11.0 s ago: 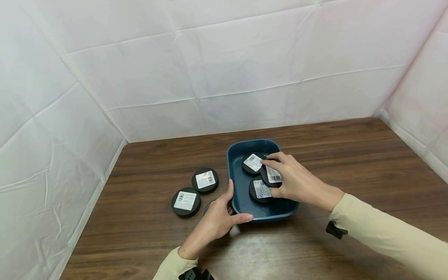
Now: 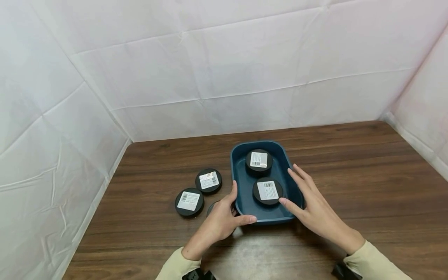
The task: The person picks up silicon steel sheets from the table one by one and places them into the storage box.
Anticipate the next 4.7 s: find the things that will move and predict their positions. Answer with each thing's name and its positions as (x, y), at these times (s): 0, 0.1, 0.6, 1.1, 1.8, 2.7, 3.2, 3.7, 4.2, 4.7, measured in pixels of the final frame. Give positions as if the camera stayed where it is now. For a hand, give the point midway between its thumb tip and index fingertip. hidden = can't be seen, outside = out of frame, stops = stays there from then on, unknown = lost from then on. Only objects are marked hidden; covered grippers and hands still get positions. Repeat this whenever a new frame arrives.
left hand: (246, 195) (246, 195) (246, 195) (246, 195) (246, 195) (237, 191) (224, 187) (219, 187) (225, 195) (233, 204)

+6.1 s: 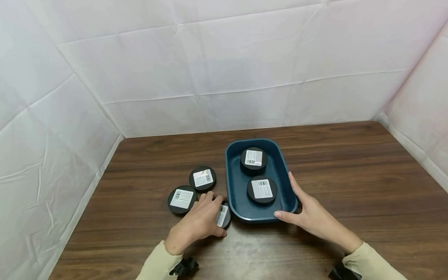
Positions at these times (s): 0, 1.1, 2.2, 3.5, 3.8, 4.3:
black round disc with white label: (216, 215) (215, 207) (213, 201) (228, 188) (238, 190) (246, 187)
left hand: (229, 214) (224, 204) (223, 197) (238, 183) (248, 186) (256, 183)

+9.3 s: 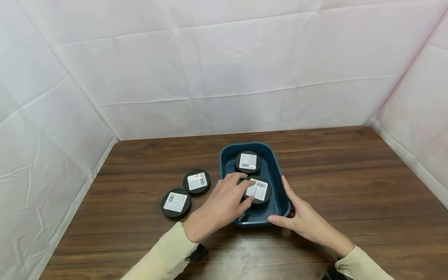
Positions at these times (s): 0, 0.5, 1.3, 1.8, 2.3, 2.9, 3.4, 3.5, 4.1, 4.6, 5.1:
left hand: (255, 188) (243, 193) (226, 194) (209, 196) (197, 197) (191, 199) stops

